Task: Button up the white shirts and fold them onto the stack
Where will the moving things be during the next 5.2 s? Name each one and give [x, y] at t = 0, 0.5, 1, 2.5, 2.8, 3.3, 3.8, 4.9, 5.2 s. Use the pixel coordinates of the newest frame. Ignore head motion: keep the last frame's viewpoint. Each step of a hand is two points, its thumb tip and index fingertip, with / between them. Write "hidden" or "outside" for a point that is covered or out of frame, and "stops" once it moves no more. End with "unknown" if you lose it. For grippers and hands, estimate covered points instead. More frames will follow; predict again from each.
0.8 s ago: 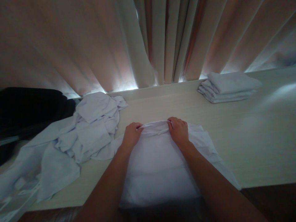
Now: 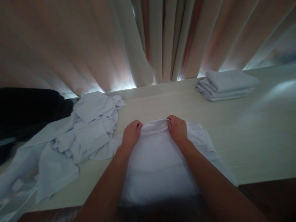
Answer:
white button-up shirt: [161, 168] [161, 169] [161, 168] [164, 172] [164, 152] [162, 138] [162, 143] [164, 157] [164, 157]
left hand: [141, 125]/[142, 128] [145, 128]/[144, 128] [141, 124]/[139, 127] [144, 158]/[141, 143] [145, 131]/[143, 121] [144, 112]/[144, 106] [154, 148]/[155, 137] [117, 205]/[133, 185] [117, 202]/[129, 181]
right hand: [168, 120]/[167, 121] [169, 121]/[168, 121] [169, 120]/[168, 121] [182, 150]/[177, 138] [176, 127]/[173, 118] [169, 108]/[168, 102] [169, 137]/[164, 128] [231, 192]/[216, 190] [234, 196]/[218, 192]

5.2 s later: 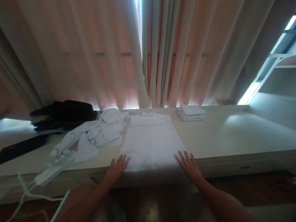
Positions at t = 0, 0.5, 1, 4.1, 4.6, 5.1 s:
white button-up shirt: [152, 143] [152, 143] [152, 143] [151, 142] [143, 148] [149, 152]
right hand: [186, 164]/[176, 156] [184, 164]/[179, 159] [190, 170]/[182, 165] [131, 165]/[132, 153] [124, 164]/[125, 159] [150, 151]/[147, 148]

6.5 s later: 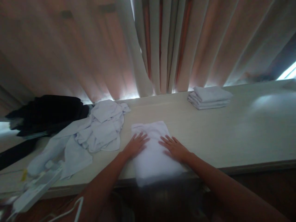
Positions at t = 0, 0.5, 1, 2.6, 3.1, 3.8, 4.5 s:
white button-up shirt: [153, 151] [154, 153] [155, 154] [151, 145] [150, 147] [151, 147] [158, 149]
left hand: [145, 147]/[149, 141] [138, 174]/[145, 161] [134, 187]/[142, 168] [134, 140]/[133, 146] [144, 145]/[144, 136] [143, 145]/[142, 137] [146, 147]/[143, 140]
right hand: [165, 153]/[159, 143] [170, 157]/[164, 146] [182, 169]/[168, 164] [166, 131]/[164, 135] [154, 145]/[156, 136] [155, 145]/[159, 135] [174, 156]/[173, 157]

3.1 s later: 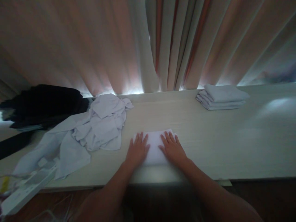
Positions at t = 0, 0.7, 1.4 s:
white button-up shirt: [155, 148] [155, 148] [164, 151]
right hand: [159, 146]/[161, 136] [161, 146]/[164, 135] [183, 162]/[181, 162]

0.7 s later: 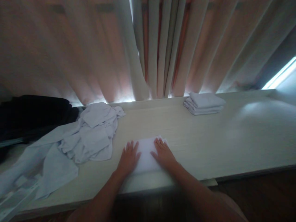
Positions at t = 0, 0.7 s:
white button-up shirt: [147, 154] [154, 157]
right hand: [152, 152]/[155, 141] [172, 166]/[170, 166]

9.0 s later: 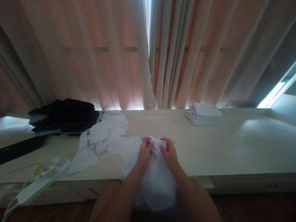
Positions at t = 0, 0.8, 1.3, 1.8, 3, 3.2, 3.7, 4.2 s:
white button-up shirt: [153, 170] [148, 156] [146, 159] [151, 163] [148, 165] stops
left hand: [153, 143]/[153, 142] [148, 134]/[147, 136] [147, 136]/[146, 138] [153, 142]/[152, 141] [150, 140]/[151, 142] [151, 140]/[152, 143] [151, 142]/[152, 144] [150, 143]/[151, 144]
right hand: [161, 147]/[161, 142] [141, 154]/[137, 154] unknown

